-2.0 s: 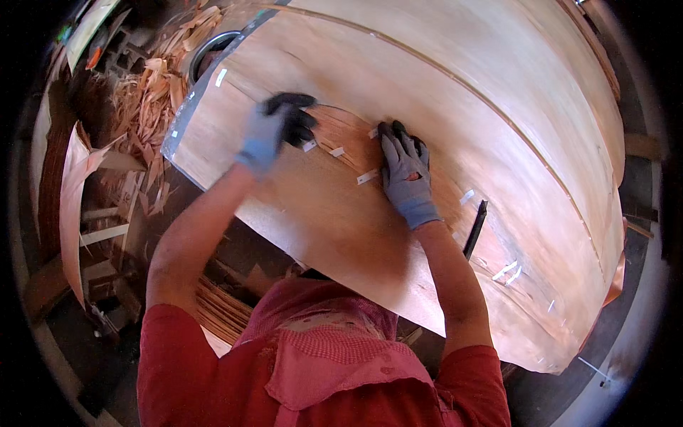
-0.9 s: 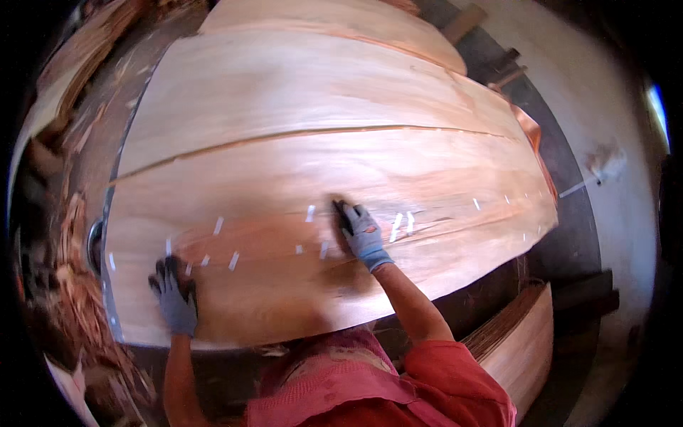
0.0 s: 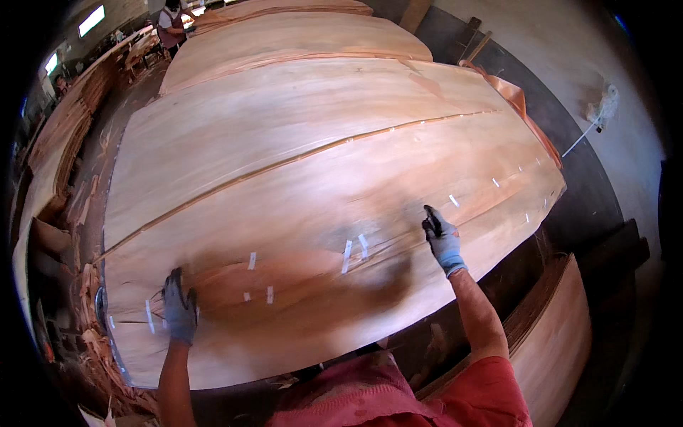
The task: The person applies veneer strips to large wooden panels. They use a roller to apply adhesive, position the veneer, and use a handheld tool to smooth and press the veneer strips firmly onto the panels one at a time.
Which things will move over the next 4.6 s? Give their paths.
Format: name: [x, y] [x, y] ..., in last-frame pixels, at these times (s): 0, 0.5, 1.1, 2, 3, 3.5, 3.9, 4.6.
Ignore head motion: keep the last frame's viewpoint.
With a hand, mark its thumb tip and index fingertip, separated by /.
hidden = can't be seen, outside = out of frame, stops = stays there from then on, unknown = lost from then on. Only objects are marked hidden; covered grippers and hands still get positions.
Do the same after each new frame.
black utility knife: [431, 219] [434, 180] [410, 169] [364, 140] [406, 139] [459, 138] [437, 157] [442, 95]
large pale veneer sheet: [304, 181] [329, 169] [314, 154] [329, 158] [355, 153] [390, 166] stops
curved pointed veneer strip: [410, 67] [410, 67] [410, 67] [410, 67] [410, 67] [410, 67] [410, 67] [416, 84]
short wide veneer scrap: [427, 83] [427, 83] [427, 83] [427, 83] [427, 83] [453, 124] [423, 141] [413, 139]
left hand: [191, 291]/[178, 271] [257, 242]/[248, 218] [257, 262]/[244, 235] [235, 192]/[227, 177] [358, 168]/[355, 149] [359, 173]/[355, 157] [368, 154]/[364, 141] [391, 128]/[382, 117]
right hand: [426, 225]/[427, 208] [438, 189]/[432, 175] [406, 179]/[406, 162] [361, 148]/[360, 144] [405, 152]/[402, 135] [455, 142]/[457, 136] [439, 161]/[432, 155] [437, 101]/[438, 99]

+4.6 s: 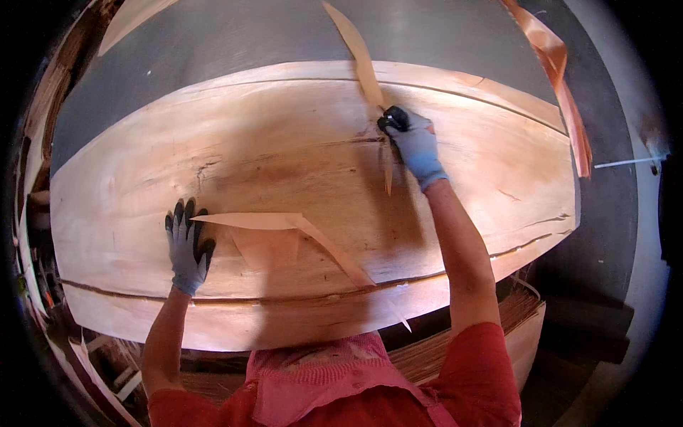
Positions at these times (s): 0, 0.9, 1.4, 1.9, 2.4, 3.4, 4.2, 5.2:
black utility knife: [393, 120] [405, 339] [429, 347] [470, 325] [490, 338] [569, 245] [614, 166] hidden
curved pointed veneer strip: [362, 61] [329, 312] hidden hidden hidden hidden hidden hidden
short wide veneer scrap: [265, 246] [273, 212] [395, 300] hidden hidden hidden hidden hidden
long bent veneer strip: [293, 222] [321, 237] [416, 289] [529, 301] stops
long white perforated tape from roll: [624, 162] [624, 162] [624, 162] [624, 162] [624, 162] [624, 162] [633, 153] [629, 189]
left hand: [212, 238]/[202, 209] [244, 245]/[237, 212] [391, 330]/[407, 319] [496, 324]/[489, 315] [559, 207]/[559, 189] [528, 191]/[538, 170] [596, 189]/[593, 173] [575, 240]/[572, 237]
right hand: [381, 128]/[390, 118] [397, 341]/[400, 332] [421, 354]/[425, 341] [466, 335]/[471, 322] [489, 337]/[490, 333] [568, 247]/[569, 241] [615, 166]/[615, 160] [610, 223]/[610, 217]

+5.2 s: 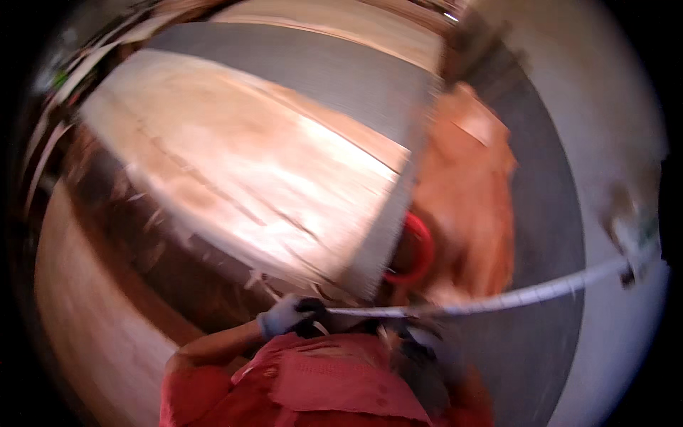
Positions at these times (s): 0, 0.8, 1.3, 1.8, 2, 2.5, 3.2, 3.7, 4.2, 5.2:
black utility knife: hidden hidden [340, 291] [335, 304] [335, 302] [339, 290] [338, 299] [375, 316] [446, 305] [417, 269]
long white perforated tape from roll: [512, 299] [550, 275] stops
white perforated tape strip: hidden [314, 268] [321, 300] [314, 286] [311, 291] [313, 286] [312, 295] [341, 303] [425, 278] [409, 267]
left hand: [319, 315]/[324, 314] [267, 302]/[275, 304] [293, 328]/[302, 329] [277, 258]/[290, 288] [291, 268]/[298, 296] [288, 294]/[297, 291] [294, 286]/[297, 284] [307, 285]/[312, 286] [408, 257]/[404, 251] [399, 263]/[394, 258]
right hand: [412, 338]/[412, 319] [456, 325]/[453, 309] [331, 282]/[320, 279] [321, 301]/[318, 304] [330, 306]/[329, 292] [339, 295]/[332, 276] [322, 307]/[326, 312] [371, 321]/[367, 315] [446, 304]/[443, 304] [413, 268]/[412, 264]

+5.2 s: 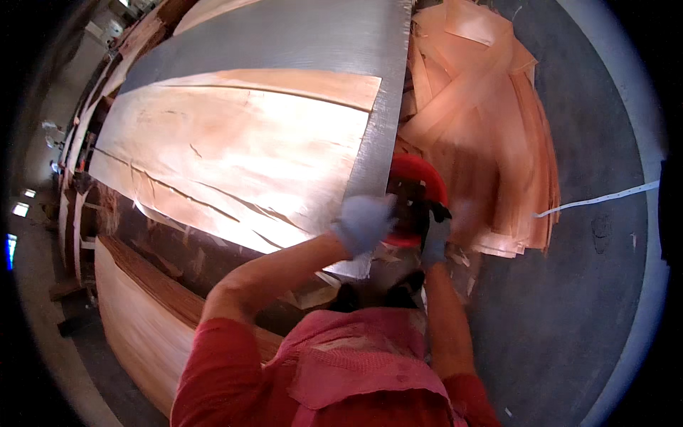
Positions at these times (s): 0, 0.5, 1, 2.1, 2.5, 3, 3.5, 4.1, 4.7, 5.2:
black utility knife: [433, 208] [446, 213] [433, 217] [418, 216] [312, 329] [295, 240] [257, 198] [252, 183] [261, 200] [315, 200]
white perforated tape strip: [417, 212] [408, 207] [415, 209] [333, 291] [287, 332] [272, 253] [240, 220] [239, 213] [240, 222] [290, 219]
left hand: [388, 218]/[383, 212] [386, 224]/[386, 206] [406, 201]/[401, 197] [256, 323]/[256, 322] [267, 325]/[270, 321] [263, 270]/[274, 257] [236, 212]/[242, 212] [236, 211]/[242, 216] [233, 215]/[236, 216] [286, 226]/[293, 225]
right hand: [428, 209]/[426, 203] [442, 216]/[444, 215] [432, 216]/[432, 213] [404, 224]/[401, 204] [305, 340]/[296, 330] [285, 256]/[284, 244] [256, 199]/[241, 192] [256, 191]/[236, 178] [255, 204]/[242, 198] [313, 201]/[297, 179]

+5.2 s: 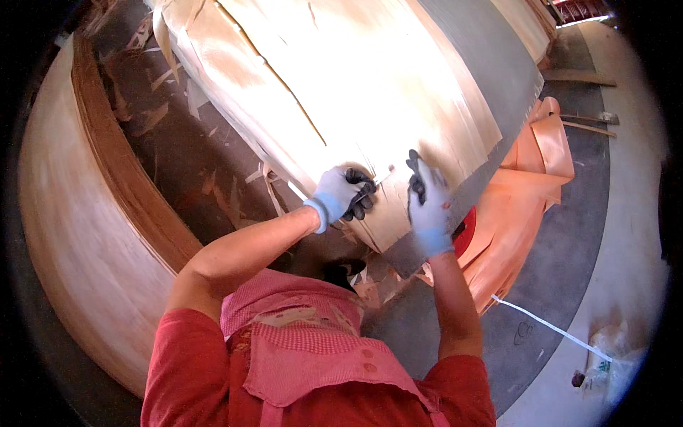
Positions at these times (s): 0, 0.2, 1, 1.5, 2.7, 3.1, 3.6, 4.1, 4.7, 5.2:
black utility knife: [417, 188] [396, 210] [399, 212] [399, 212] [381, 230] [429, 142] [435, 122] [438, 110] [219, 9] outside
white perforated tape strip: [376, 181] [376, 186] [360, 199] [347, 210] [296, 244] [267, 142] [327, 103] [294, 78] [183, 32] outside
left hand: [368, 185]/[371, 187] [374, 181]/[376, 186] [355, 203]/[352, 206] [337, 222]/[340, 212] [296, 202]/[297, 196] [265, 147]/[269, 146] [318, 112]/[323, 118] [284, 85]/[289, 94] [174, 45]/[181, 39] outside
right hand: [413, 186]/[416, 157] [394, 203]/[397, 170] [387, 206]/[375, 182] [387, 205]/[376, 181] [363, 229]/[351, 209] [419, 145]/[421, 112] [429, 120]/[427, 100] [431, 108]/[434, 81] [196, 23]/[193, 20] outside

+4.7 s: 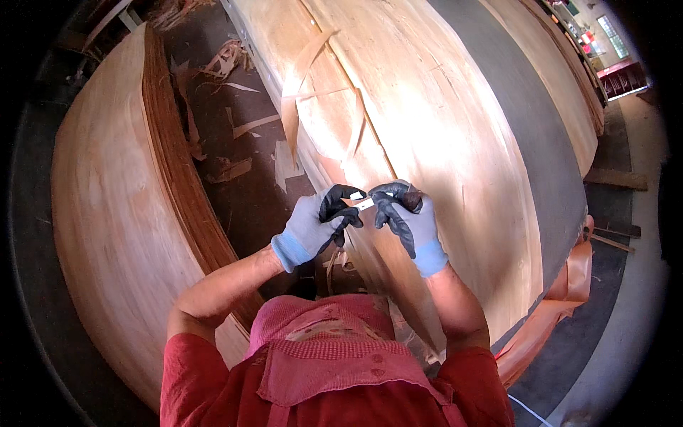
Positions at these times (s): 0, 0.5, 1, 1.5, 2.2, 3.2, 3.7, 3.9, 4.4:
black utility knife: [410, 201] [460, 144] [459, 107] [450, 116] [448, 90] [419, 71] [419, 73] [420, 68] [347, 7]
white perforated tape strip: [362, 203] [401, 110] [394, 102] [389, 116] [380, 75] [385, 51] outside [217, 53] hidden
left hand: [350, 215]/[356, 206] [381, 116]/[386, 119] [440, 83]/[437, 91] [445, 91]/[441, 98] [414, 50]/[413, 54] [385, 41]/[382, 47] outside [208, 58]/[211, 63] [158, 180]/[152, 182]
right hand: [380, 202]/[376, 194] [449, 142]/[453, 127] [454, 106]/[464, 85] [442, 114]/[454, 92] [441, 87]/[445, 70] [410, 66]/[399, 54] [415, 69]/[403, 52] [424, 70]/[416, 49] [346, 6]/outside

